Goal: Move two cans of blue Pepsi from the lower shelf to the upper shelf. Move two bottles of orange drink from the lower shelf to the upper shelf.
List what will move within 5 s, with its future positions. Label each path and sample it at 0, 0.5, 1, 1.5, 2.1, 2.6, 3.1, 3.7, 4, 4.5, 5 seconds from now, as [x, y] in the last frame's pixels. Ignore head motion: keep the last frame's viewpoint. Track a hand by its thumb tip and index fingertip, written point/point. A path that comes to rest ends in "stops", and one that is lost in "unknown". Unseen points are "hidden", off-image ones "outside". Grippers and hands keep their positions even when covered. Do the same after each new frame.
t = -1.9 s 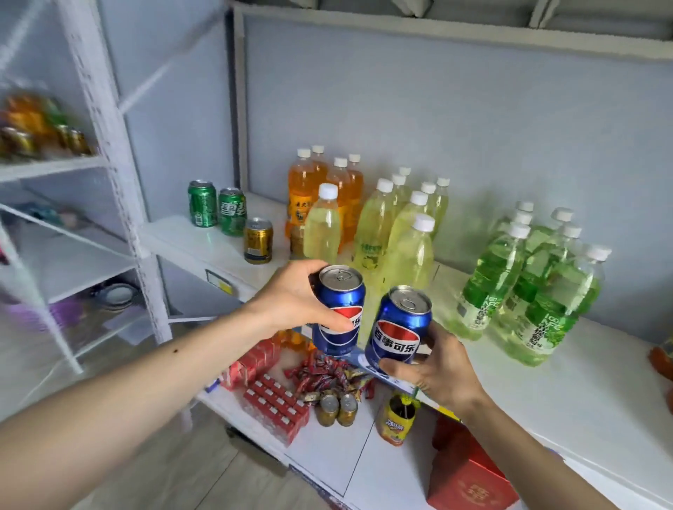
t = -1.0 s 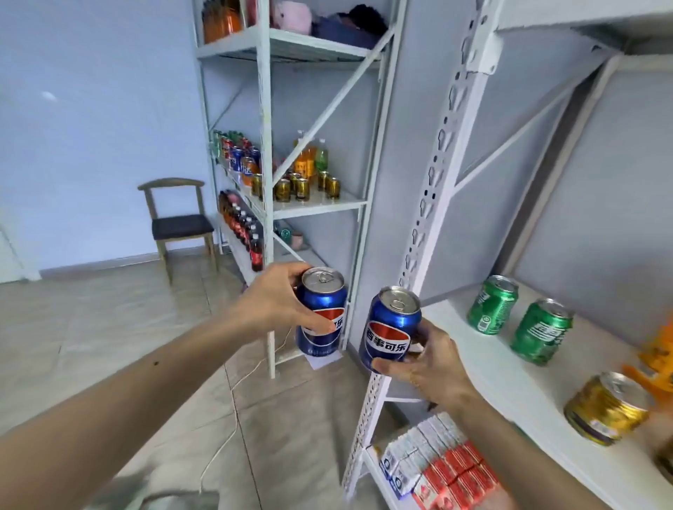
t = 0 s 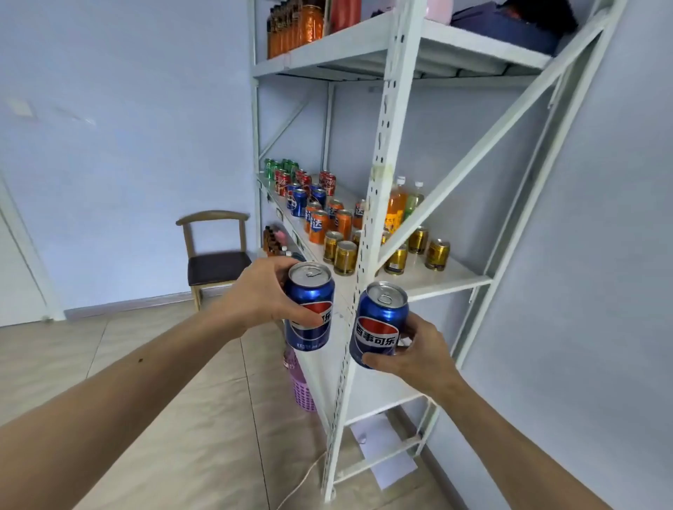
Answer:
blue Pepsi can: [309, 306] [272, 226] [247, 183] [279, 161] [319, 155] [335, 181] [337, 192] stops
blue Pepsi can: [379, 324] [314, 246] [286, 202] [307, 172] [339, 165] [349, 189] [350, 204] stops
left hand: [321, 323]/[317, 277] [278, 234]/[277, 210] [250, 189]/[254, 173] [279, 166]/[286, 154] [320, 159]/[327, 150] [334, 184]/[343, 178] [334, 195]/[343, 189] [335, 190]/[350, 183] [338, 181]/[352, 175] [349, 179]/[364, 170] [368, 186]/[380, 173]
right hand: [363, 360]/[378, 315] [302, 267]/[314, 241] [272, 215]/[288, 201] [297, 183]/[307, 171] [329, 173]/[343, 166] [339, 193]/[354, 192] [338, 208]/[355, 207] [341, 206]/[360, 204] [340, 192]/[361, 189] [354, 181]/[373, 180] [371, 185]/[391, 184]

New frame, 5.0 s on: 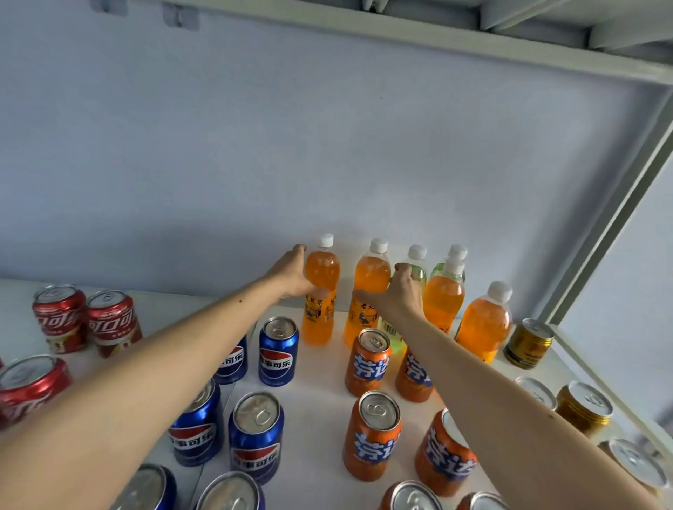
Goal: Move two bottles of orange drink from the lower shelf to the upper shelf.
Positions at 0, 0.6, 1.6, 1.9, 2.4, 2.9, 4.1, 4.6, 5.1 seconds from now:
orange soda bottle: [321, 290] [319, 289] [297, 231] [323, 236] [596, 403] hidden outside outside outside
orange soda bottle: [368, 291] [364, 290] [376, 252] [433, 256] outside hidden hidden outside outside
left hand: [331, 293]/[304, 244] [337, 283]/[322, 252] [318, 224]/[292, 178] [346, 227]/[327, 171] outside/[649, 289] unknown
right hand: [355, 291]/[396, 269] [352, 286]/[382, 291] [359, 243]/[395, 234] [414, 238]/[443, 242] outside unknown

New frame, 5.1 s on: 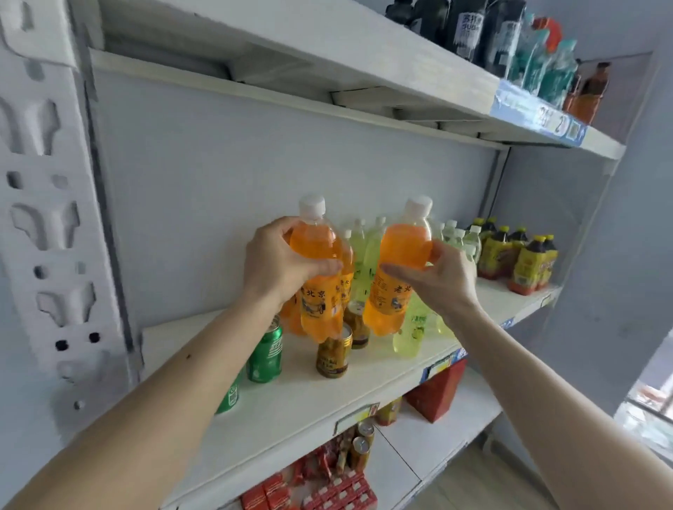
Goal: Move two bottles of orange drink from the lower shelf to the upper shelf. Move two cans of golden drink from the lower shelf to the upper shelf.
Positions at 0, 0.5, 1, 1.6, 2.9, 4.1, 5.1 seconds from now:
orange soda bottle: [317, 270] [320, 262] [317, 277] [316, 294] [322, 299] [321, 308] [321, 308]
orange soda bottle: [397, 268] [371, 251] [364, 260] [358, 285] [362, 293] stops
golden drink can: [333, 353] [333, 353] [333, 353] [333, 353] [333, 353] [335, 357] [272, 430]
golden drink can: [356, 325] [356, 325] [356, 325] [356, 325] [356, 325] [357, 346] [318, 390]
left hand: [345, 263]/[318, 224] [353, 248]/[325, 224] [351, 263]/[320, 237] [347, 285]/[319, 258] [354, 291]/[325, 262] [362, 351]/[331, 333] [314, 417]/[277, 391]
right hand: [382, 266]/[408, 253] [360, 250]/[380, 239] [354, 258]/[373, 247] [349, 285]/[364, 276] [353, 294]/[367, 286] [357, 373]/[372, 342] [330, 435]/[328, 382]

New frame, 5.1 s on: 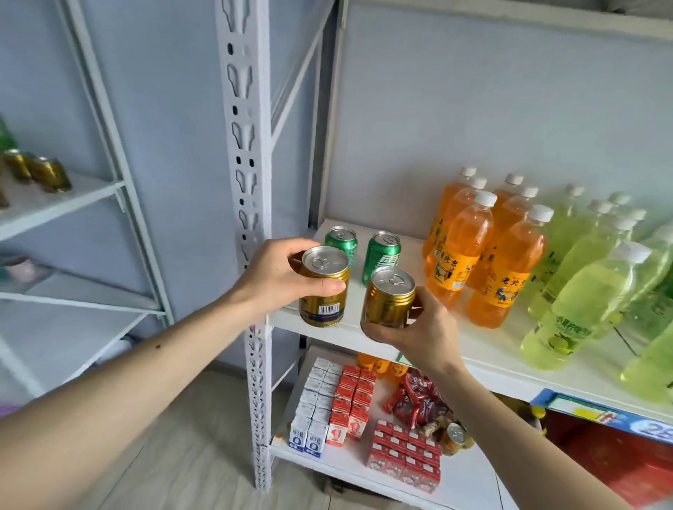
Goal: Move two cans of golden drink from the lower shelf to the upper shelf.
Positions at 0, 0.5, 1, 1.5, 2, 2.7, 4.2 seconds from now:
golden drink can: [323, 286] [36, 272] outside outside outside outside outside
golden drink can: [387, 303] [150, 282] outside outside outside outside [23, 172]
left hand: [343, 288]/[334, 259] [51, 272]/[46, 235] outside outside outside outside outside/[8, 149]
right hand: [366, 329]/[394, 298] [122, 320]/[160, 275] outside outside outside outside [8, 172]/[44, 170]

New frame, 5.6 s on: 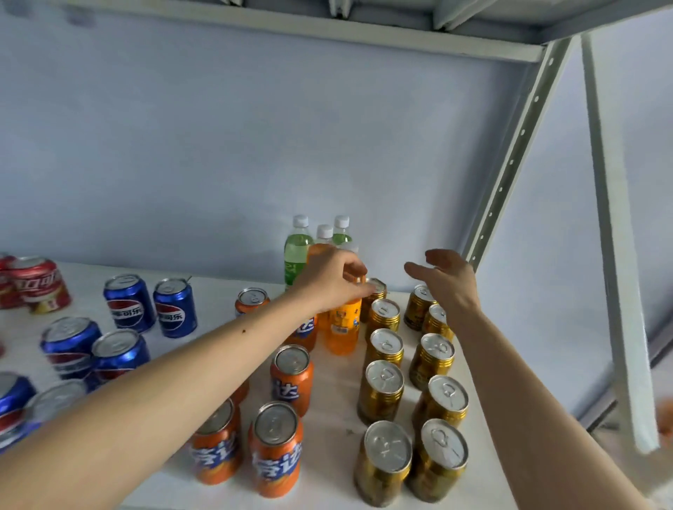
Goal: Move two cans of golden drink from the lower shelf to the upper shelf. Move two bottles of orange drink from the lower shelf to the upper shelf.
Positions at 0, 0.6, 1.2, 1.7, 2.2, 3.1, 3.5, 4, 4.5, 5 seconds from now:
orange soda bottle: [321, 252] [321, 252] [319, 270] [324, 265] [311, 214] outside outside outside outside outside
orange soda bottle: [343, 311] [343, 311] [345, 302] [357, 291] [385, 259] hidden hidden hidden outside outside
left hand: [376, 286]/[368, 268] [313, 262]/[303, 231] [337, 268]/[323, 243] [342, 260]/[330, 233] [335, 193]/[327, 149] outside outside outside outside outside
right hand: [406, 264]/[426, 252] [329, 298]/[363, 275] [332, 303]/[354, 285] [347, 290]/[369, 276] [370, 256]/[407, 240] unknown

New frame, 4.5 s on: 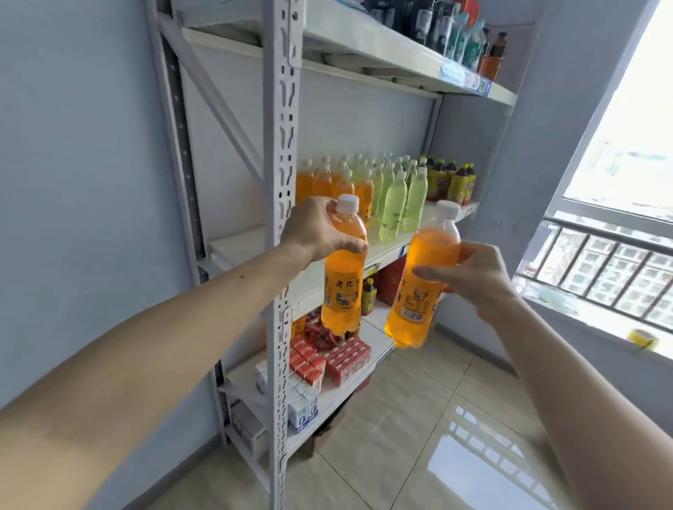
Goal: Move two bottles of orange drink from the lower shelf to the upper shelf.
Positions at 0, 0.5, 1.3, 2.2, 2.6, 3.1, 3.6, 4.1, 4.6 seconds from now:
orange soda bottle: [344, 266] [365, 216] [367, 211] [358, 216] stops
orange soda bottle: [423, 276] [416, 211] [385, 210] [379, 212] stops
pale lime soda bottle: [414, 200] [414, 200] [414, 200] [414, 200] [414, 200] [414, 200] [414, 200] [401, 200] [400, 200]
left hand: [372, 247]/[344, 211] [388, 199]/[361, 174] [378, 199]/[354, 180] [373, 238]/[349, 229] [370, 239]/[348, 227] [370, 235]/[347, 229] [407, 230]/[383, 223] [398, 228]/[383, 224] [400, 226]/[383, 223]
right hand: [410, 271]/[430, 257] [408, 208]/[420, 200] [380, 212]/[380, 204] [375, 237]/[378, 227] [372, 244]/[374, 233] [385, 238]/[385, 228] [416, 225]/[424, 213] [402, 226]/[405, 218] [402, 225]/[406, 216]

